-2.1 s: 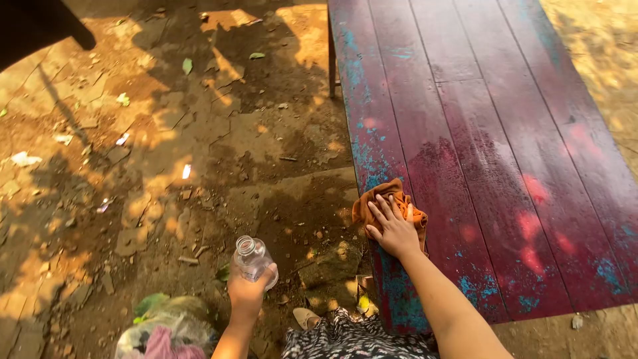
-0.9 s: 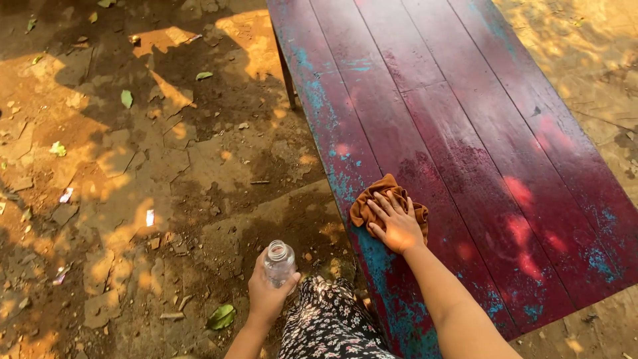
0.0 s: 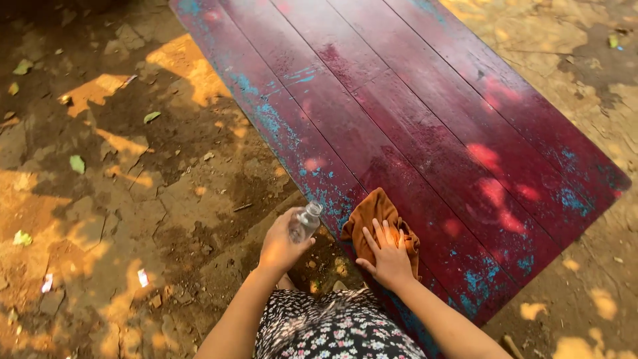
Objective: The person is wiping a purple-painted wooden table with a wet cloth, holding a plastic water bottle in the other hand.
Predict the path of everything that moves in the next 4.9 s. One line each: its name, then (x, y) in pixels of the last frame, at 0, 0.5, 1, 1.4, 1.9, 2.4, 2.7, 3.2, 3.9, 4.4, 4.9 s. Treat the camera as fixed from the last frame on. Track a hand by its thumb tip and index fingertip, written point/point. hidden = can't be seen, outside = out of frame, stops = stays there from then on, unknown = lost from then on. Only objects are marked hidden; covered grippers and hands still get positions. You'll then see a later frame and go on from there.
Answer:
clear plastic bottle: (304, 222) (292, 215) (292, 187) (285, 173) (317, 145) (329, 135) (306, 132) (247, 152) (254, 177) (237, 189) (239, 188)
orange-brown cloth: (380, 227) (367, 209) (362, 231) (353, 216) (349, 183) (391, 200) (405, 213) (337, 144) (329, 164) (336, 179) (355, 244)
left hand: (313, 241)/(302, 210) (284, 236)/(285, 200) (280, 203)/(285, 170) (274, 191)/(279, 160) (303, 156)/(313, 130) (315, 148)/(324, 120) (311, 150)/(308, 120) (261, 164)/(251, 141) (268, 186)/(258, 165) (251, 197)/(238, 176) (252, 197)/(240, 175)
right hand: (358, 257)/(366, 225) (339, 213)/(356, 190) (329, 239)/(347, 214) (335, 231)/(339, 206) (328, 187)/(336, 168) (370, 181)/(391, 174) (394, 212)/(407, 197) (312, 149)/(320, 131) (300, 178)/(313, 152) (312, 194)/(317, 172) (332, 263)/(329, 240)

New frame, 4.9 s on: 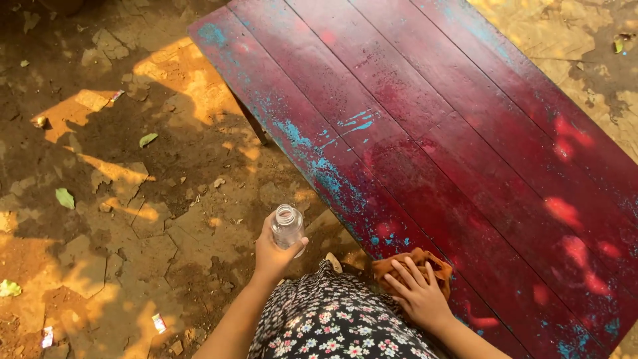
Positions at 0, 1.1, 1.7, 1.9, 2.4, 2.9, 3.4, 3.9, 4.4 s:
clear plastic bottle: (288, 228) (285, 218) (236, 224) (236, 223) (241, 195) (255, 172) (252, 171) (243, 180) (242, 179)
orange-brown cloth: (413, 274) (416, 219) (357, 196) (340, 184) (419, 191) (413, 160) (321, 157) (378, 130) (401, 158)
left hand: (306, 239)/(285, 212) (301, 230)/(283, 199) (254, 234)/(237, 209) (252, 234)/(234, 206) (256, 208)/(242, 181) (270, 184)/(256, 160) (267, 183)/(252, 158) (261, 191)/(245, 166) (258, 189)/(243, 165)
right hand: (389, 296)/(383, 271) (381, 215)/(408, 200) (324, 213)/(341, 182) (320, 211)/(329, 178) (373, 181)/(419, 170) (402, 167)/(412, 148) (305, 178)/(307, 152) (343, 132)/(365, 116) (378, 160)/(397, 144)

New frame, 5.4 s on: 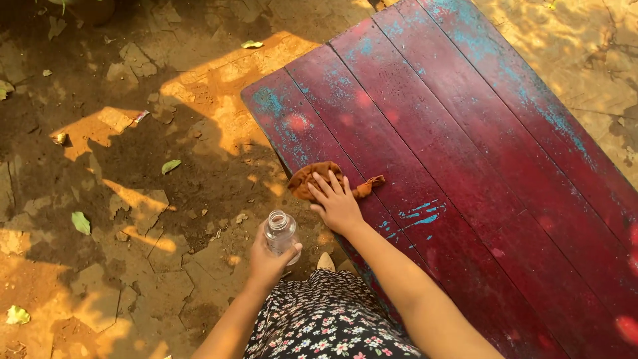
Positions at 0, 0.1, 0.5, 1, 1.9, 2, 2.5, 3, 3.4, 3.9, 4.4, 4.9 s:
clear plastic bottle: (281, 234) (283, 237) (283, 241) (287, 236) (282, 234) (277, 230) (234, 205) (242, 200) (240, 198) (238, 208) (237, 210) (230, 216)
orange-brown cloth: (324, 183) (339, 212) (345, 214) (390, 254) (361, 219) (344, 190) (393, 225) (338, 161) (337, 179) (323, 170) (296, 137) (335, 146)
left hand: (300, 246)/(278, 218) (303, 248)/(281, 221) (301, 250)/(281, 223) (305, 248)/(283, 220) (300, 243)/(279, 215) (296, 242)/(273, 215) (250, 216)/(233, 190) (258, 211)/(241, 183) (260, 206)/(240, 185) (259, 213)/(234, 196) (255, 216)/(233, 197) (250, 222)/(227, 203)
right hand: (311, 208)/(310, 184) (332, 243)/(327, 217) (328, 235)/(326, 212) (386, 275)/(382, 255) (343, 242)/(343, 216) (326, 210)/(326, 188) (381, 238)/(385, 219) (315, 172)/(326, 153) (324, 200)/(322, 180) (319, 194)/(314, 177) (280, 152)/(277, 133) (319, 153)/(323, 134)

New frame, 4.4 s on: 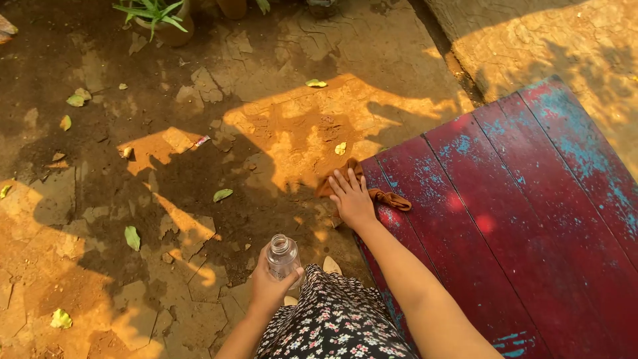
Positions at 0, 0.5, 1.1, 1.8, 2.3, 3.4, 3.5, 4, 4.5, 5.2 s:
clear plastic bottle: (283, 258) (275, 263) (265, 260) (263, 255) (268, 254) (256, 247) (261, 244) (262, 248) (262, 239) (262, 254)
orange-brown cloth: (352, 183) (390, 200) (447, 189) (437, 178) (381, 220) (355, 187) (349, 185) (467, 182) (438, 202) (382, 260)
left hand: (301, 269)/(280, 242) (294, 275)/(272, 246) (284, 271)/(263, 246) (283, 264)/(264, 241) (289, 264)/(267, 238) (276, 259)/(258, 234) (279, 255)/(260, 229) (280, 260)/(264, 235) (279, 252)/(266, 228) (281, 266)/(264, 239)
right hand: (332, 196)/(332, 176) (372, 204)/(379, 183) (431, 189)/(441, 171) (420, 179)/(430, 162) (379, 246)/(373, 225) (325, 196)/(324, 175) (323, 196)/(324, 174) (441, 186)/(459, 174) (422, 218)/(434, 198) (366, 288)/(365, 264)

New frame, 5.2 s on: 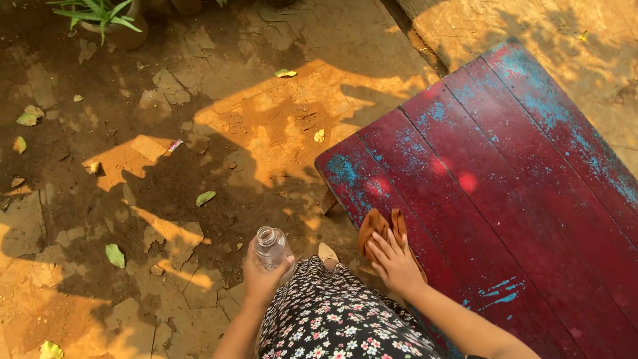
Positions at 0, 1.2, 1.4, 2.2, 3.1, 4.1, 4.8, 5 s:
clear plastic bottle: (270, 249) (294, 253) (296, 251) (292, 249) (332, 278) (432, 322) (432, 345) (433, 348)
orange-brown cloth: (385, 237) (375, 202) (420, 235) (455, 179) (486, 314) (490, 339) outside outside
left hand: (292, 258)/(269, 235) (311, 267)/(292, 235) (314, 265)/(294, 234) (313, 261)/(293, 234) (343, 298)/(338, 263) (447, 344)/(435, 306) outside/(436, 330) outside/(436, 331)
right hand: (373, 267)/(369, 244) (362, 225)/(364, 204) (415, 248)/(420, 227) (442, 184)/(454, 168) (461, 299)/(474, 299) outside/(474, 341) outside/(489, 357) outside

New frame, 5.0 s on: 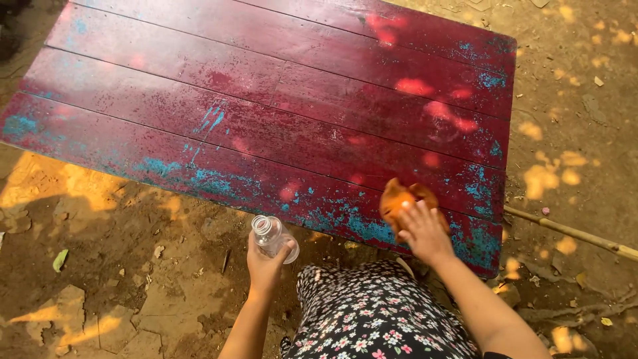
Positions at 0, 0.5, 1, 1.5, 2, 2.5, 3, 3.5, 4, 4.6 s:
clear plastic bottle: (271, 237) (294, 226) (343, 223) (363, 247) (379, 255) (380, 259) (374, 247) (357, 249) (349, 254) (353, 256)
orange-brown cloth: (410, 206) (371, 216) (396, 183) (423, 156) (425, 178) (422, 235) (399, 221) (415, 183) (434, 169) (403, 163)
left hand: (291, 243)/(271, 224) (315, 233)/(294, 216) (363, 225)/(338, 211) (384, 245)/(356, 236) (400, 253)/(369, 245) (399, 255)/(370, 248) (396, 246)/(363, 234) (378, 250)/(347, 236) (371, 255)/(340, 241) (374, 254)/(346, 244)
right hand: (397, 235)/(397, 211) (364, 250)/(357, 227) (391, 214)/(384, 195) (419, 177)/(415, 159) (435, 199)/(424, 180) (445, 263)/(423, 249) (412, 261)/(397, 238) (408, 211)/(404, 192) (423, 188)/(422, 169) (405, 189)/(400, 166)

